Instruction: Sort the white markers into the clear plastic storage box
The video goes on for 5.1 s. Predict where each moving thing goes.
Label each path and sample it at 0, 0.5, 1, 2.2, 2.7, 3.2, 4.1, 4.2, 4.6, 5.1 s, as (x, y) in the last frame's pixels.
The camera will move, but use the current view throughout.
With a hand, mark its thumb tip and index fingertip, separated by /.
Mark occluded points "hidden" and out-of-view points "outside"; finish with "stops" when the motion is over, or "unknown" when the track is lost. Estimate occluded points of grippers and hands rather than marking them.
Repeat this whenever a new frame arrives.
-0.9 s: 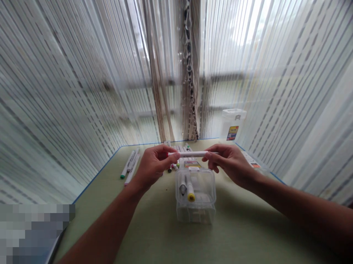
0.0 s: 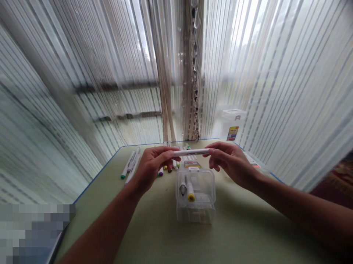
right hand: (207, 152)/(206, 152) (205, 155)/(203, 152) (205, 156)/(202, 150) (205, 157)/(205, 153) (204, 161)/(206, 154) (203, 163)/(204, 157) (206, 164)/(208, 157) stops

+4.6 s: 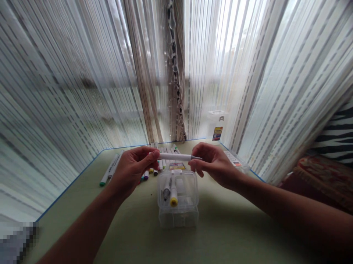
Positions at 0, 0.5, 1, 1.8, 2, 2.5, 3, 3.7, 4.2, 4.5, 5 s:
white marker with pink-red end: (179, 157) (178, 158) (179, 159) (177, 156) (177, 153) (177, 151) stops
left hand: (161, 154)/(160, 155) (161, 154)/(160, 155) (161, 154)/(160, 156) (160, 152)/(158, 156) (160, 153)/(159, 154) (158, 152)/(160, 149) (157, 151)/(159, 149) (152, 151)/(160, 147) (155, 152)/(160, 147) (155, 151)/(160, 147) (155, 150)/(156, 145)
right hand: (190, 167)/(193, 159) (189, 167)/(194, 159) (188, 169)/(194, 161) (189, 163)/(189, 156) (189, 157)/(190, 154) (190, 157)/(191, 152) (191, 156)/(191, 152) (191, 155)/(191, 150) (192, 156)/(192, 152) (192, 155)/(192, 151) (192, 151)/(190, 149)

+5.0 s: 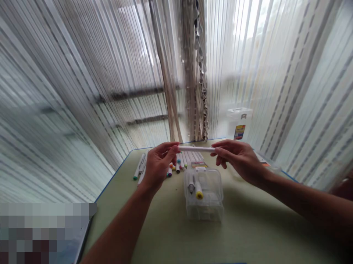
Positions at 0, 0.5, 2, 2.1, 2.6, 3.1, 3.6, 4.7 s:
white marker with pink-red end: (199, 149) (200, 149) (195, 151) (195, 151) (195, 148) (192, 153) (194, 150) (198, 154)
left hand: (178, 150)/(179, 145) (179, 149)/(179, 146) (175, 147)/(177, 152) (174, 147)/(177, 150) (173, 150)/(177, 146) (172, 150)/(176, 145) (172, 144)/(177, 145) (189, 161)/(189, 149)
right hand: (214, 151)/(211, 148) (212, 152)/(210, 149) (210, 157)/(210, 157) (210, 155)/(210, 156) (210, 153)/(210, 153) (206, 161)/(206, 159) (209, 158)/(209, 154) (208, 159)/(207, 155)

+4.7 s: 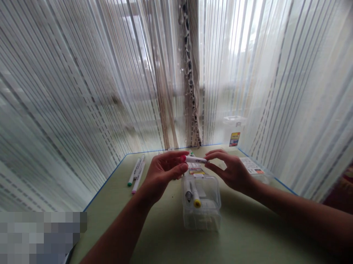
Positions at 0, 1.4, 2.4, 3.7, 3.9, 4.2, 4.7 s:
left hand: (187, 168)/(188, 155) (183, 160)/(182, 154) (182, 160)/(180, 154) (178, 161)/(185, 159) stops

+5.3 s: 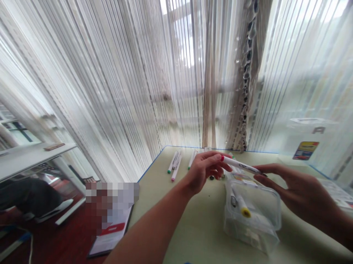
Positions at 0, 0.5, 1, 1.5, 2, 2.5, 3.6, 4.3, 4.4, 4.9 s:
left hand: (223, 156)/(232, 160) (228, 165)/(237, 159) (225, 155)/(226, 153) (227, 161)/(226, 159) (234, 167)/(234, 154) (225, 157)/(232, 154) (225, 156)/(224, 158) (230, 162)/(226, 153) (232, 165)/(229, 155) (227, 157)/(225, 152)
right hand: (256, 177)/(253, 172) (256, 176)/(252, 172) (262, 172)/(257, 167) (264, 172)/(262, 166) (258, 171)/(256, 168) (258, 171)/(256, 170) (265, 172)/(261, 163) (258, 173)/(254, 167) (256, 174)/(252, 168) (260, 172)/(256, 165)

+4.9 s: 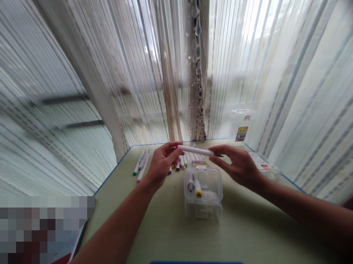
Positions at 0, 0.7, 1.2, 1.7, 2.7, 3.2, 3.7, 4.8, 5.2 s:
white marker with pink-red end: (199, 151) (207, 148) (218, 145) (227, 151) (214, 153) (215, 148) (214, 143) (210, 144) (210, 144)
left hand: (184, 150)/(184, 145) (187, 151)/(187, 152) (183, 152)/(184, 153) (182, 152)/(183, 153) (176, 147)/(180, 149) (190, 146)/(193, 155) (194, 153)/(191, 146) (196, 158)/(191, 148) (196, 160)/(190, 148)
right hand: (210, 158)/(208, 152) (217, 153)/(217, 146) (222, 157)/(220, 152) (234, 171)/(237, 164) (233, 145)/(227, 142) (232, 149)/(229, 142) (228, 143)/(223, 142) (227, 139)/(222, 140) (229, 139)/(222, 139)

